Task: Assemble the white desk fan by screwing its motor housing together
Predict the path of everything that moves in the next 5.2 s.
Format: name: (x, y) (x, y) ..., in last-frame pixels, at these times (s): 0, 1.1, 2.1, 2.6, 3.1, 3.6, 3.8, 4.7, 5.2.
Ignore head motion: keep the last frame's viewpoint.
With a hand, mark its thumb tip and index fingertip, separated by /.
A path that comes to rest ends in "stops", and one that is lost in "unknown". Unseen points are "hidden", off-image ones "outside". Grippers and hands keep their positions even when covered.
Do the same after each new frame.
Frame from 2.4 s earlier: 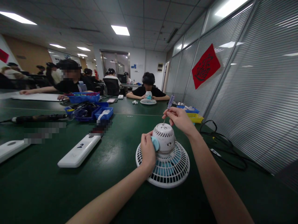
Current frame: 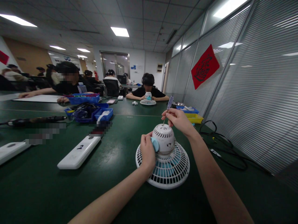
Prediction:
purple-handled screwdriver: (168, 108) (168, 109) (176, 107) (184, 108) (177, 106) (170, 115) (166, 120) (169, 120) (175, 113)
round light-blue cap: (155, 144) (155, 145) (144, 127) (139, 124) (150, 121) (158, 124) (159, 126) (164, 127) (164, 127)
left hand: (148, 135)/(153, 134) (148, 136)/(153, 134) (137, 122)/(141, 122) (132, 122)/(138, 119) (149, 123)/(148, 117) (155, 123)/(155, 116) (156, 123)/(158, 119) (152, 126)/(159, 125) (142, 126)/(149, 126)
right hand: (165, 114)/(162, 116) (164, 113)/(163, 115) (170, 112)/(170, 115) (172, 106)/(172, 110) (169, 107)/(167, 112) (164, 118)/(161, 118) (163, 123)/(159, 121) (167, 125)/(164, 125) (170, 115)/(168, 119)

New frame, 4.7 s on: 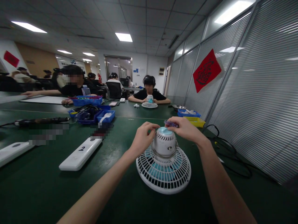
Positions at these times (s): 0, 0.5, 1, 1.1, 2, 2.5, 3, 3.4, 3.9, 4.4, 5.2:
white desk fan with closed motor housing: (164, 160) (164, 160) (163, 159) (164, 158) (155, 103) stops
purple-handled screwdriver: (170, 124) (176, 117) (189, 165) (189, 164) (183, 142) (182, 142) (182, 142) (181, 142) (182, 143) (164, 129) (159, 124)
white desk fan with dangling blue piece: (149, 103) (149, 103) (149, 103) (149, 103) (149, 103) (149, 103) (149, 103) (149, 103) (149, 103) (149, 103) (148, 124)
left hand: (153, 130)/(161, 129) (144, 129)/(150, 129) (130, 137)/(135, 137) (130, 137)/(135, 137) (130, 136)/(134, 136) (130, 136)/(134, 137) (129, 136)/(134, 136) (133, 136)/(134, 131) (140, 143)/(142, 138) stops
right hand: (168, 128)/(166, 129) (171, 119)/(170, 122) (170, 198)/(159, 182) (167, 192)/(155, 179) (168, 139)/(166, 138) (168, 139)/(166, 138) (167, 139)/(166, 138) (168, 139)/(167, 138) (166, 138)/(166, 138) (162, 127)/(161, 128) (158, 122)/(158, 126)

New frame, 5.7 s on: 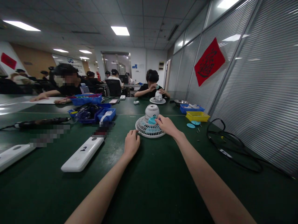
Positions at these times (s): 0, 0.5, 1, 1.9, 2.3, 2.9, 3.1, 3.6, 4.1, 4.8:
purple-handled screwdriver: (158, 123) (163, 130) (179, 118) (178, 125) (171, 126) hidden hidden hidden hidden hidden
white desk fan with dangling blue piece: (151, 123) (155, 139) (156, 138) (162, 164) stops
small white plastic part: hidden hidden hidden hidden hidden (162, 124) (160, 124) (152, 126) (150, 121) (149, 106)
left hand: (137, 135)/(139, 131) (135, 132)/(139, 132) (137, 131)/(140, 130) (142, 135)/(148, 136) unknown
right hand: (155, 119)/(156, 123) (160, 121)/(163, 130) (178, 110)/(178, 117) (172, 116)/(176, 125) (166, 127)/(169, 132) (165, 133)/(164, 132) (164, 132)/(163, 132) (172, 133)/(173, 134) (170, 125)/(169, 124) (171, 139)/(171, 143)

